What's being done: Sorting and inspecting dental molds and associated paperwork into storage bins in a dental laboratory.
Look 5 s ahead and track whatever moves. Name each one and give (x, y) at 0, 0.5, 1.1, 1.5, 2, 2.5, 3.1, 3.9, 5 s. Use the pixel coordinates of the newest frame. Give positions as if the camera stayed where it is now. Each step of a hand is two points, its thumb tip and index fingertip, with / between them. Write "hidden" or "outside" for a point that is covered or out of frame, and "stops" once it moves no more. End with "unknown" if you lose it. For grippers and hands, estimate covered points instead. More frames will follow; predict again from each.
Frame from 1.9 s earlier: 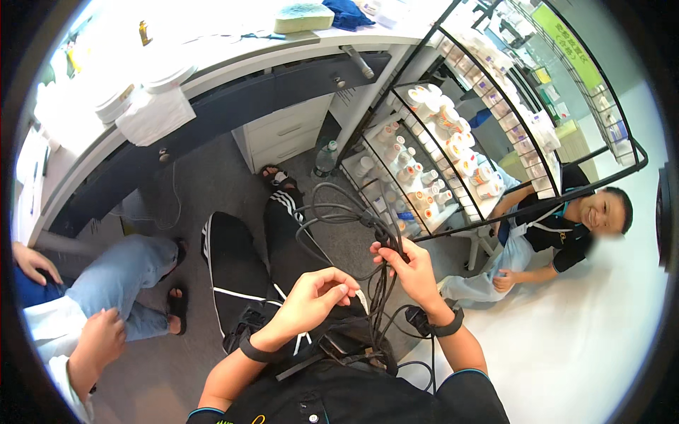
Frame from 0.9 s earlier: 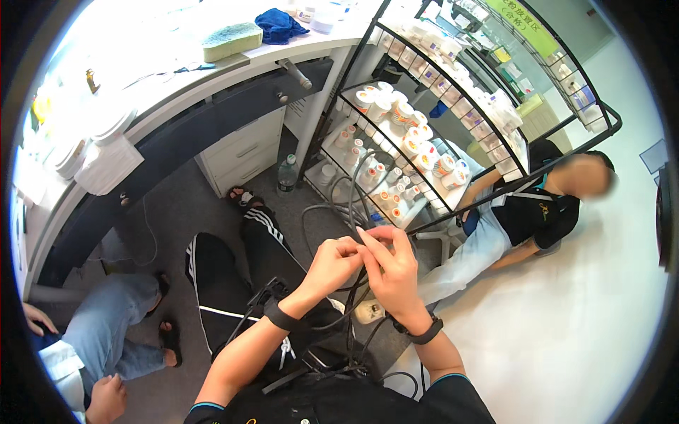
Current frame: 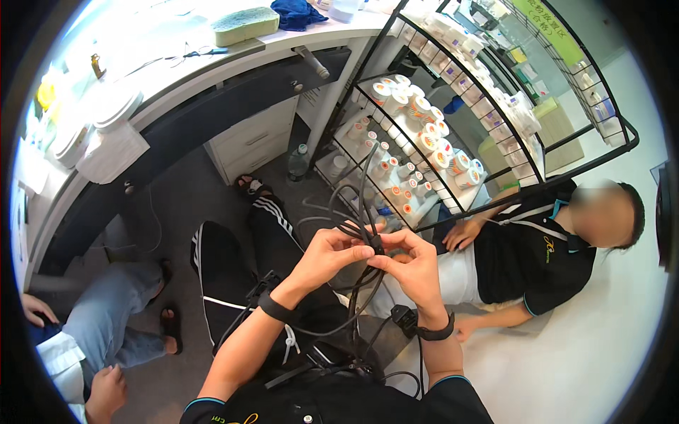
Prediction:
black cable bundle: (366, 237) (356, 235) (360, 252) (342, 257) (327, 268) (308, 293) (288, 235) (306, 238) (305, 240)
left hand: (369, 252)/(377, 239) (366, 252)/(369, 236) (379, 277)/(382, 255) (360, 275)/(357, 256) (338, 287)/(338, 258) (333, 312)/(342, 295) (300, 232)/(301, 230) (314, 225)/(313, 236) (314, 233)/(314, 236)
right hand: (371, 261)/(377, 239) (378, 245)/(381, 232) (392, 265)/(392, 253) (374, 263)/(375, 251) (355, 239)/(355, 238) (323, 288)/(317, 284) (336, 230)/(334, 218) (340, 242)/(344, 240) (363, 237)/(354, 224)

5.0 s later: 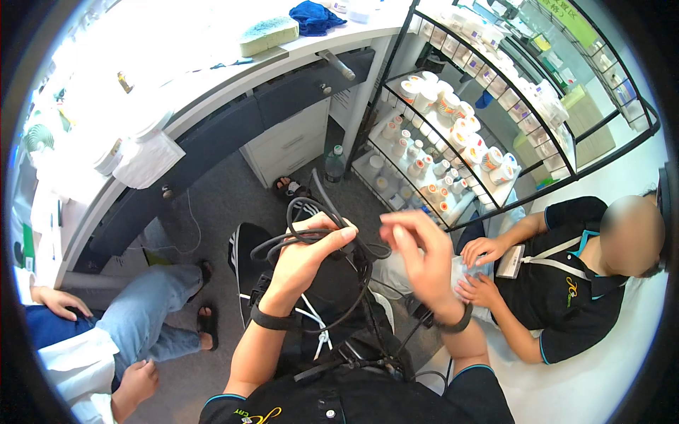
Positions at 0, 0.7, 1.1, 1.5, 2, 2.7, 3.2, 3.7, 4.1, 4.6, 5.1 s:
black cable bundle: (339, 237) (337, 258) (334, 253) (338, 252) (333, 242) (341, 239) (340, 239) (331, 237) (319, 238) (310, 236) (310, 236)
left hand: (348, 230)/(348, 233) (354, 269)/(351, 263) (349, 249)/(344, 246) (354, 294)/(361, 280) (351, 240)/(352, 240) (358, 237)/(348, 255) (355, 238)/(343, 255) (343, 235)/(335, 256) (328, 238)/(328, 250) (216, 307)/(227, 284) (106, 315)/(115, 309)
right hand: (395, 233)/(387, 221) (341, 252)/(333, 262) (371, 247)/(375, 244) (380, 258)/(388, 258) (368, 256)/(365, 240) (368, 246)/(371, 238) (371, 249)/(375, 239) (360, 242)/(360, 234) (339, 254)/(337, 239) (417, 200)/(414, 187) outside

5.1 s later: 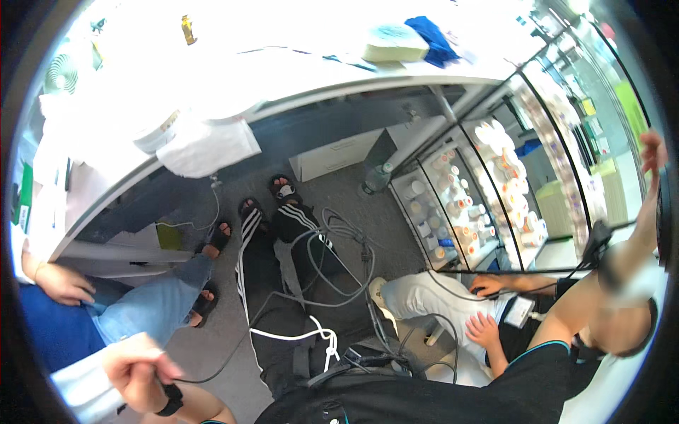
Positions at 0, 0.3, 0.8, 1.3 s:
black cable bundle: (339, 252) (339, 252) (339, 252) (388, 233)
left hand: (144, 353)/(158, 347) (182, 274)/(201, 258) (184, 415)/(178, 397) (286, 275)/(291, 237)
right hand: (638, 138)/(623, 126) (478, 140)/(469, 129) (460, 242)/(457, 230) (413, 238)/(408, 238)

